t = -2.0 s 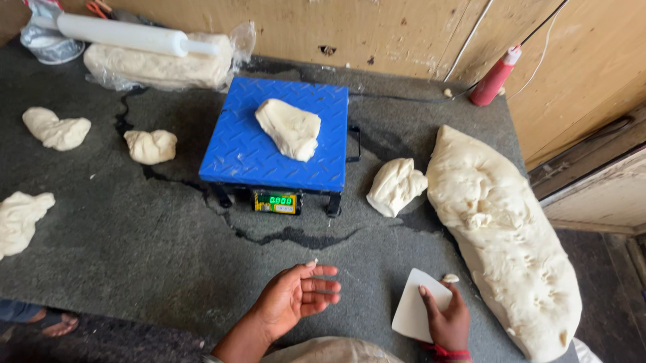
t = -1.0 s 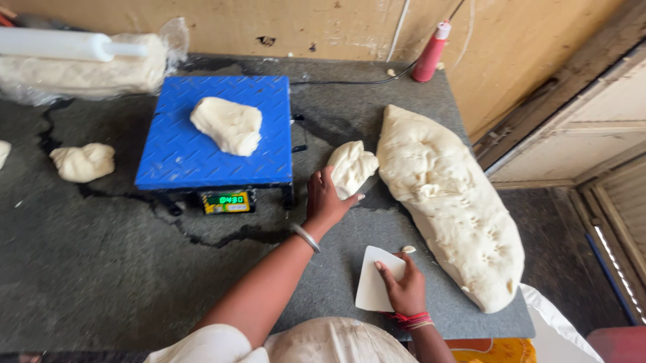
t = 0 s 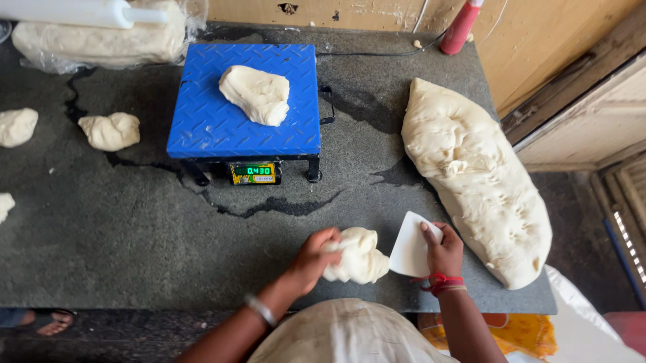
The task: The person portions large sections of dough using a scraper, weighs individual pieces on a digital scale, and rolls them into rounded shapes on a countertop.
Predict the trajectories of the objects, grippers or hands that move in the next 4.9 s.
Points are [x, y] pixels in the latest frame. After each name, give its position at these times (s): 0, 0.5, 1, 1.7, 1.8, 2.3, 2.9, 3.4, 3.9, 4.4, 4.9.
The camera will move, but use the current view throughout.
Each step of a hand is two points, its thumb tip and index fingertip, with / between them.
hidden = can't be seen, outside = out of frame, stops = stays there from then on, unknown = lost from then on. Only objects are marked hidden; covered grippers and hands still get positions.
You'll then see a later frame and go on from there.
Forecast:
white plastic dough scraper: [414, 245] [421, 252] [401, 162] [405, 248] [409, 247] [404, 259] [405, 259] [407, 260] [407, 261] [402, 212] [364, 217]
wrinkled dough lump: [356, 256] [365, 225] stops
small dough chunk: hidden hidden hidden [337, 247] [336, 247] [333, 166] [276, 104] [156, 5] [337, 150] [314, 263] [310, 266]
left hand: [343, 259]/[338, 247] [348, 244]/[343, 224] [320, 253]/[307, 228] [325, 263]/[327, 233] [326, 259]/[331, 245] [315, 159]/[321, 154] [242, 97]/[256, 83] [188, 31]/[198, 5] [319, 167]/[318, 154] [285, 288]/[283, 287] [314, 278]/[300, 266]
right hand: [423, 228]/[426, 229] [430, 242]/[431, 229] [392, 178]/[400, 161] [405, 234]/[410, 230] [409, 237]/[412, 232] [404, 249]/[407, 248] [404, 250]/[408, 251] [405, 251]/[408, 251] [406, 251]/[409, 249] [394, 221]/[399, 205] [360, 215]/[368, 197]

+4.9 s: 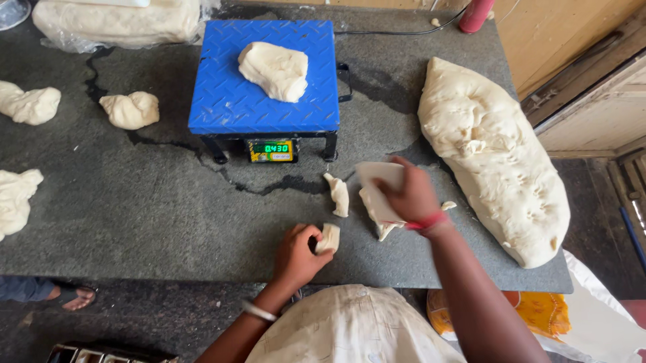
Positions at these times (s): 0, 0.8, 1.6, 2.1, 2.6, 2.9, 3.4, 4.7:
white plastic dough scraper: [382, 190] [444, 254] [438, 243] [436, 242] [442, 245] [440, 246] [436, 242] [433, 241]
small dough chunk: [328, 239] [306, 92] [306, 92] [309, 86] [329, 135] [304, 225] stops
small tapered dough strip: [338, 195] [338, 195] [338, 195] [338, 195] [338, 195] [338, 195] [354, 207] [308, 82]
left hand: [332, 250]/[318, 239] [337, 207]/[320, 179] [339, 208]/[329, 184] [326, 111]/[320, 105] [325, 150]/[321, 125] [319, 242]/[311, 212] [358, 203]/[362, 192] [369, 208]/[359, 222]
right hand: [377, 187]/[385, 170] [441, 241]/[457, 233] [439, 230]/[461, 224] [436, 231]/[460, 224] [440, 232]/[461, 226] [439, 232]/[459, 227] [436, 228]/[455, 222] [433, 227]/[455, 222]

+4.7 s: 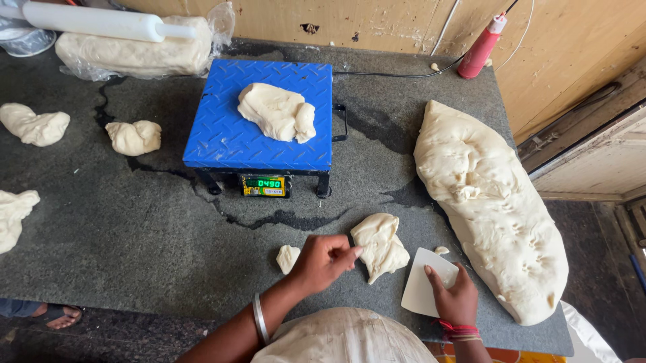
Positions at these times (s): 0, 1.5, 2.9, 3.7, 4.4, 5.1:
white plastic dough scraper: [428, 282] [270, 99] [452, 269] [444, 270] [441, 274] [438, 269]
thick dough portion: [272, 109] [272, 109] [272, 109] [267, 109] [301, 125] outside
small tapered dough strip: [304, 122] [296, 145] [301, 140] hidden hidden hidden
left hand: [358, 249]/[348, 262] [298, 174]/[292, 171] outside/[54, 96] [320, 137]/[315, 125] [299, 140]/[303, 114] outside
right hand: [428, 268]/[451, 264] [293, 114]/[286, 104] [461, 261]/[468, 262] [453, 263]/[465, 265] [450, 264]/[464, 266] [445, 257]/[457, 263]

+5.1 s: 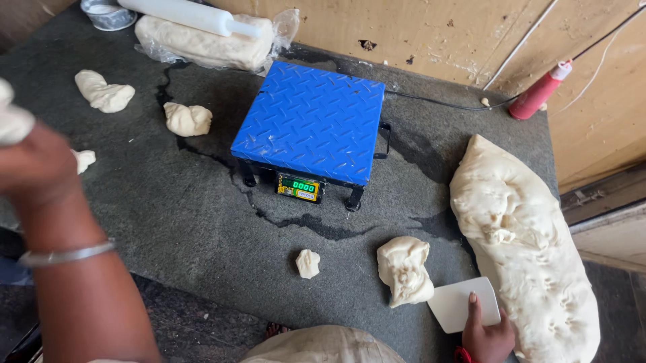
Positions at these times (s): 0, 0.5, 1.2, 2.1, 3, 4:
white plastic dough scraper: [463, 305] [463, 303] [468, 306] [457, 297] [450, 306] [461, 305]
thick dough portion: [10, 116] [150, 166] stops
wrinkled dough lump: [405, 270] [405, 270] [405, 270] [405, 278] [439, 268] [421, 280]
small dough chunk: [308, 264] [313, 263] [338, 316] [409, 248] hidden hidden
left hand: [36, 113]/[25, 87] [323, 279]/[326, 255] [347, 310]/[353, 312] [407, 263]/[414, 230] [435, 284]/[433, 257] [414, 330]/[412, 327]
right hand: [473, 294]/[484, 303] [472, 297]/[502, 309] [476, 299]/[494, 308] [465, 293]/[488, 302] [461, 299]/[474, 310] [470, 299]/[494, 308]

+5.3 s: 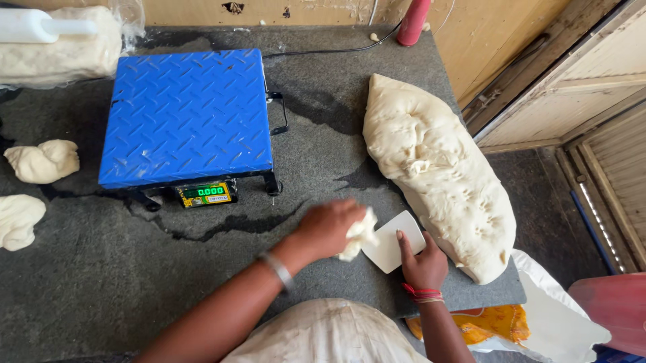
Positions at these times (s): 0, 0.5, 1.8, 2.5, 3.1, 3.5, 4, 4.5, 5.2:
wrinkled dough lump: [357, 233] [356, 236] [347, 230] [364, 220] [333, 261] [308, 83] [327, 250] [346, 211] [353, 215]
left hand: [357, 231]/[361, 218] [358, 232]/[375, 219] [344, 240]/[337, 216] [384, 206]/[373, 198] [359, 241]/[332, 255] [299, 75]/[296, 81] [359, 271]/[332, 263] [359, 236]/[367, 180] [381, 215]/[356, 193]

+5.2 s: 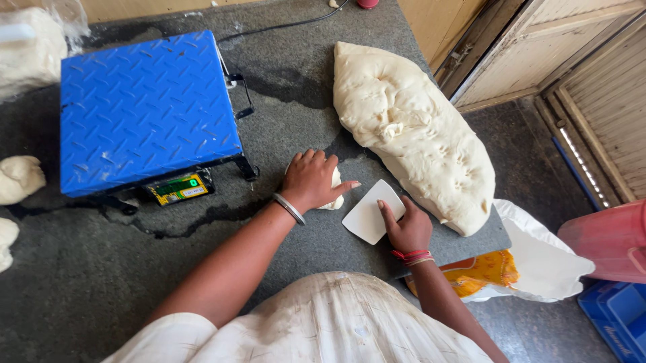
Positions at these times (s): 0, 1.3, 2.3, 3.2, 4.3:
white plastic dough scraper: [373, 212] [370, 216] [374, 214] [376, 209] [372, 13]
wrinkled dough lump: [329, 190] [326, 201] [329, 233] [319, 209] [305, 212]
left hand: [356, 185]/[329, 167] [342, 214]/[323, 180] [357, 230]/[321, 224] [310, 208]/[304, 182] [291, 231]/[282, 210]
right hand: [379, 203]/[393, 205] [377, 206]/[394, 203] [377, 205]/[396, 203] [384, 200]/[400, 195] [416, 22]/outside

